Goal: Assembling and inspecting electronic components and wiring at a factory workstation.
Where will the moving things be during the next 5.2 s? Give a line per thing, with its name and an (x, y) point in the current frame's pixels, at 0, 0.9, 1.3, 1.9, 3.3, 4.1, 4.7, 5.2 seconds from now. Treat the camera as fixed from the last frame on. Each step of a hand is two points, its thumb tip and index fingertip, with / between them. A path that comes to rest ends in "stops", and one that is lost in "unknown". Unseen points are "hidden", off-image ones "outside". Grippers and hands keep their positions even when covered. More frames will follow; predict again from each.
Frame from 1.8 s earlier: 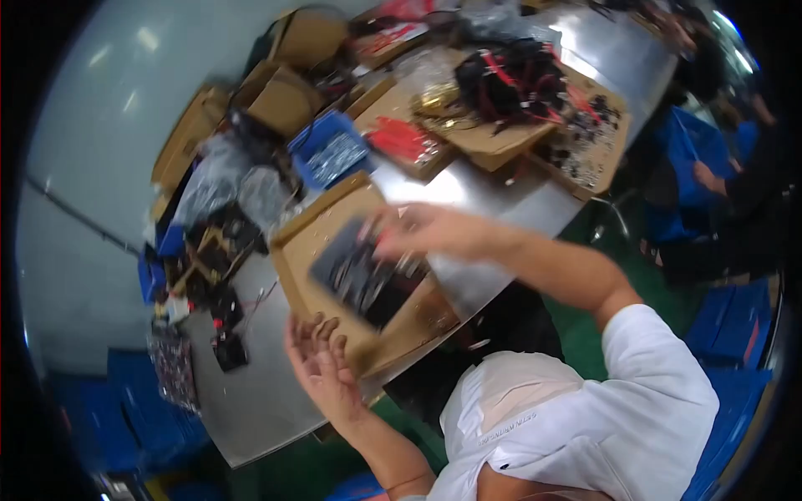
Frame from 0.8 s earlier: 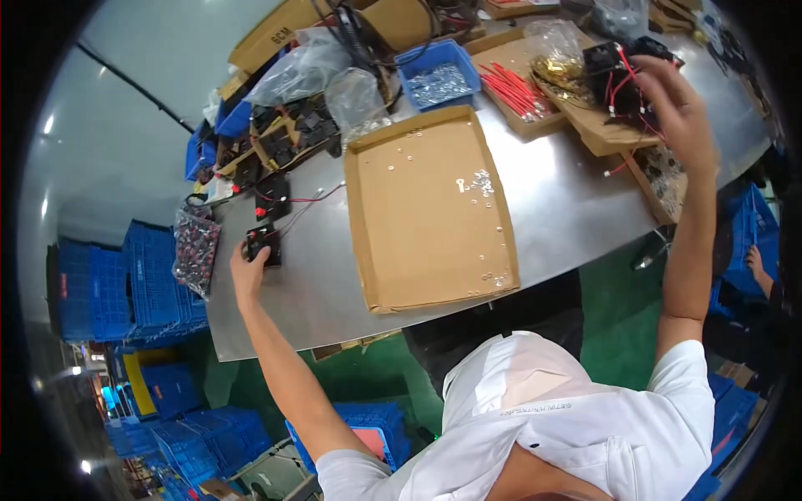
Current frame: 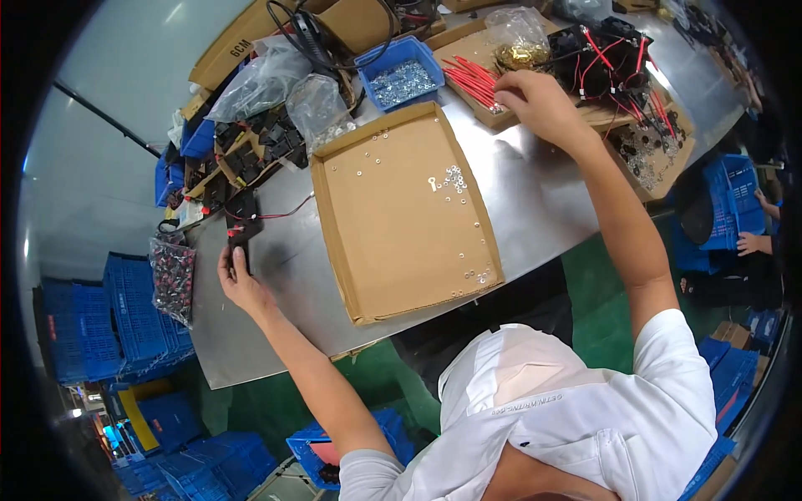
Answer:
small black fan module with red knob: (242, 235) (262, 252) (261, 251) (264, 246) stops
red wire with ring terminal: hidden hidden (456, 45) (647, 25) (484, 33) hidden hidden hidden
left hand: (233, 251)/(226, 246) (253, 251)/(246, 248) stops
right hand: (502, 95)/(501, 89) (460, 82)/(466, 84) (460, 64)/(466, 65) (641, 28)/(636, 20) (509, 49)/(504, 36) (529, 188)/(525, 179) (514, 188)/(512, 187) (509, 195)/(508, 192)

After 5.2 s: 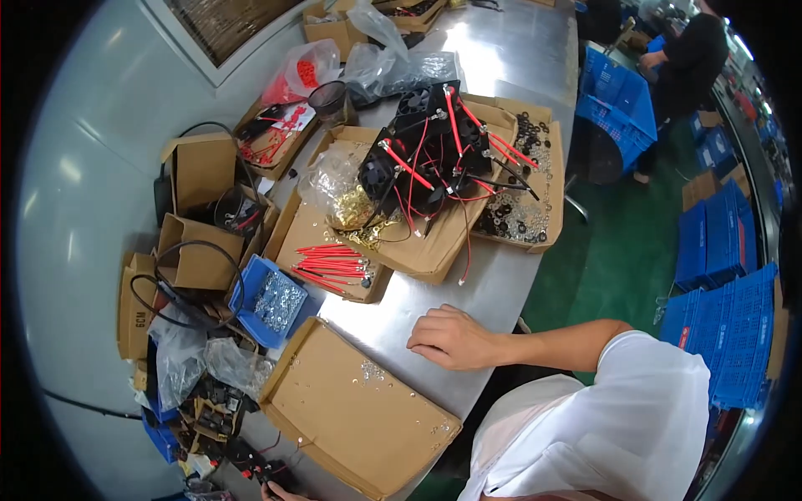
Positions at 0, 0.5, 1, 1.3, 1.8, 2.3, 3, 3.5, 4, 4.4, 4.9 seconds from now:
small black fan module with red knob: (276, 477) (273, 470) (270, 462) (269, 481) (270, 479) (234, 463) stops
red wire with ring terminal: hidden hidden hidden hidden hidden hidden hidden hidden (308, 248) (423, 256) (424, 206)
left hand: (270, 478)/(267, 481) (262, 478)/(249, 481) (255, 459)/(248, 457) (266, 479)/(260, 486) (266, 487)/(260, 495) (330, 276)/(328, 252) (335, 286)/(340, 276) (333, 293)/(340, 274) (307, 262)/(303, 250) (404, 248)/(385, 251) (356, 209)/(358, 208)
right hand: (420, 350)/(418, 348) (410, 350)/(414, 349) (419, 328)/(421, 328) (417, 346)/(415, 344) (428, 360)/(422, 355) (451, 366)/(447, 361) (533, 296)/(525, 293) (508, 298)/(500, 296) (500, 310)/(485, 301) (477, 274)/(469, 287) (484, 234)/(475, 247)

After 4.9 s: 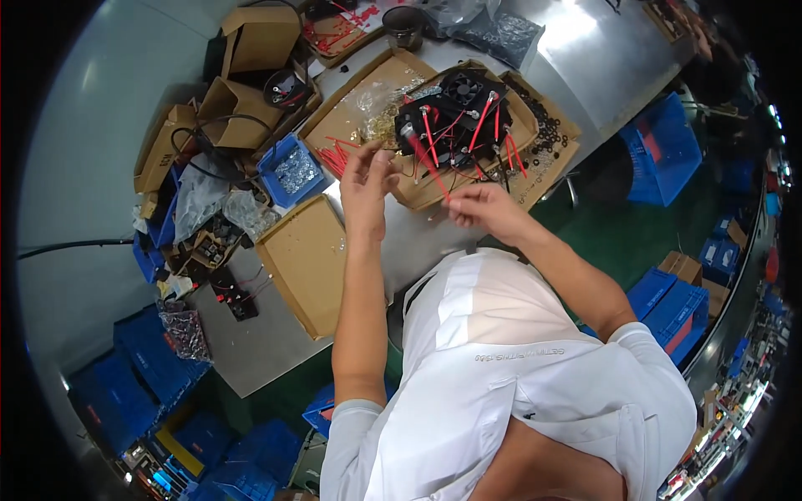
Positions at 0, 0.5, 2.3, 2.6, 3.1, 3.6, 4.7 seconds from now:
red wire with ring terminal: (427, 164) (446, 134) (429, 184) (347, 164) hidden hidden hidden
left hand: (380, 153)/(382, 147) (414, 196)/(415, 190) (430, 191)/(430, 186) (363, 185)/(361, 183) (300, 152)/(301, 149) (319, 146)/(325, 140) (344, 128)/(341, 118)
right hand: (455, 203)/(446, 206) (461, 169)/(452, 170) (455, 208)/(451, 205) (467, 231)/(466, 224) (498, 235)/(497, 229) (521, 236)/(520, 229) (548, 260)/(548, 262)

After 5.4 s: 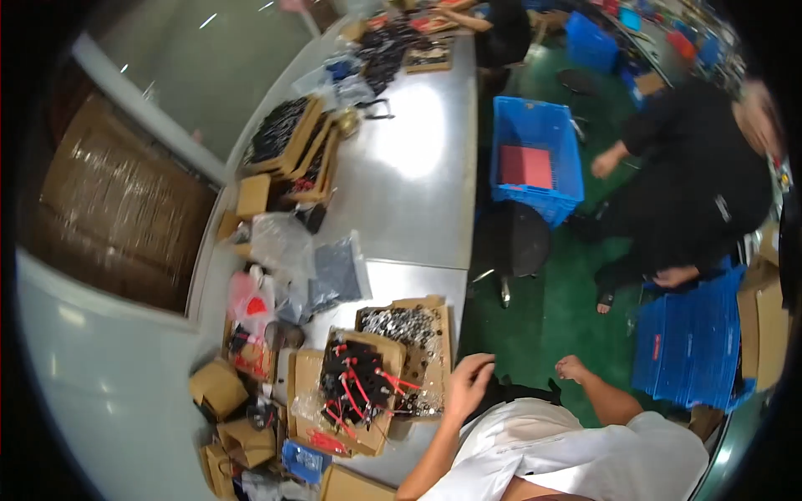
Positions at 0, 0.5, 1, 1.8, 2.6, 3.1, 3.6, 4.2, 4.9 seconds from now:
left hand: (491, 367)/(491, 358) (506, 365)/(505, 354) (477, 373)/(476, 363) (464, 398)/(463, 387) (560, 376)/(562, 368) (711, 246)/(682, 211) (586, 135)/(568, 103) (719, 89)/(729, 88) unknown
right hand: (557, 371)/(556, 372) (564, 376)/(562, 377) (497, 309)/(498, 311) (539, 350)/(543, 350) (581, 412)/(579, 413) (615, 403)/(613, 407) (620, 299)/(617, 302) (615, 376)/(612, 379) (669, 309)/(666, 314)

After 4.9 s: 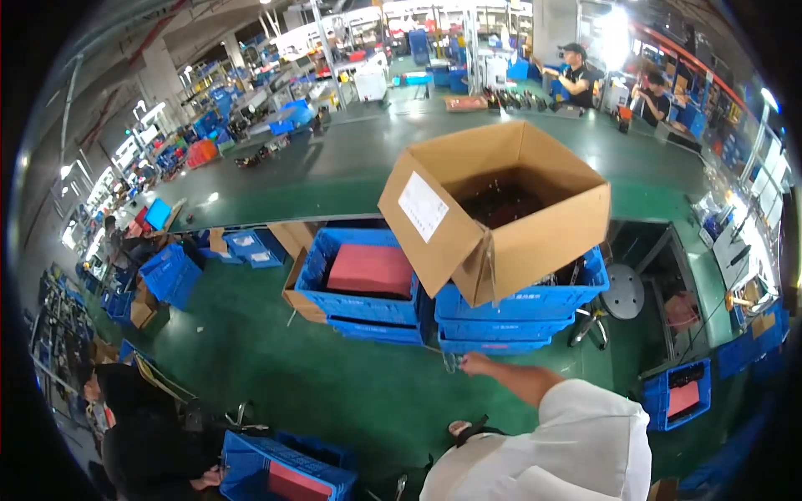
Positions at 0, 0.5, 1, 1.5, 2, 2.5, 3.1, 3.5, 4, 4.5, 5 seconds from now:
right hand: (457, 371)/(463, 373) (457, 424)/(463, 424) (471, 450)/(478, 448) (385, 458)/(384, 455) outside outside outside outside outside unknown

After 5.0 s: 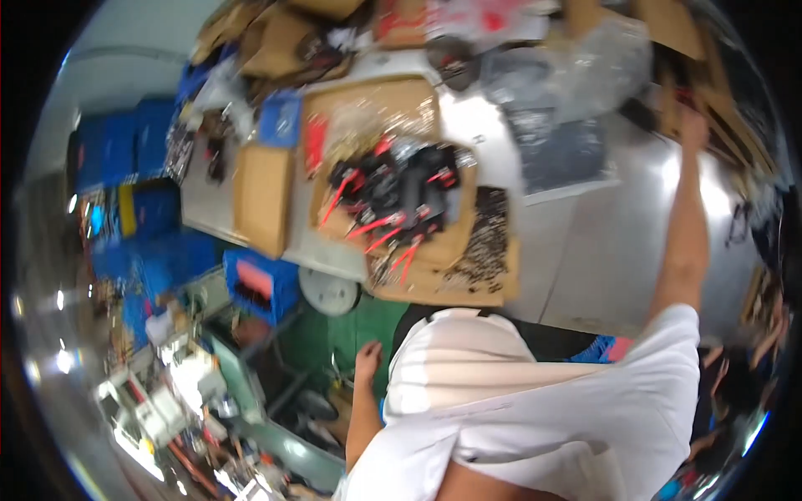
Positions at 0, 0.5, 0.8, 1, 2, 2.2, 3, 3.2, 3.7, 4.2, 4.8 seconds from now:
black fan assembly with metal plate and red leads: (420, 179) (420, 179) (420, 179) (420, 179) (420, 179) (420, 179) (420, 179) (420, 179) (403, 192) (415, 222) (415, 207)
red wire with ring terminal: hidden (686, 91) (662, 118) (663, 143) (675, 100) (660, 89) hidden hidden hidden hidden hidden
left hand: (372, 355)/(372, 354) (387, 343)/(388, 340) (381, 334)/(381, 330) (382, 325)/(382, 321) (391, 334)/(390, 330) (400, 340)/(399, 337) (399, 340)/(399, 338) (385, 338)/(385, 334) (315, 209)/(307, 194) (348, 229)/(339, 202) (338, 228)/(340, 204)
right hand: (657, 99)/(660, 108) (683, 104)/(680, 98) (657, 139)/(654, 134) (657, 162)/(654, 155) (670, 110)/(673, 108) (663, 101)/(670, 100) (562, 201)/(565, 189) (535, 203)/(537, 192) (425, 211)/(451, 173) (416, 239)/(441, 206) (434, 208)/(450, 188)

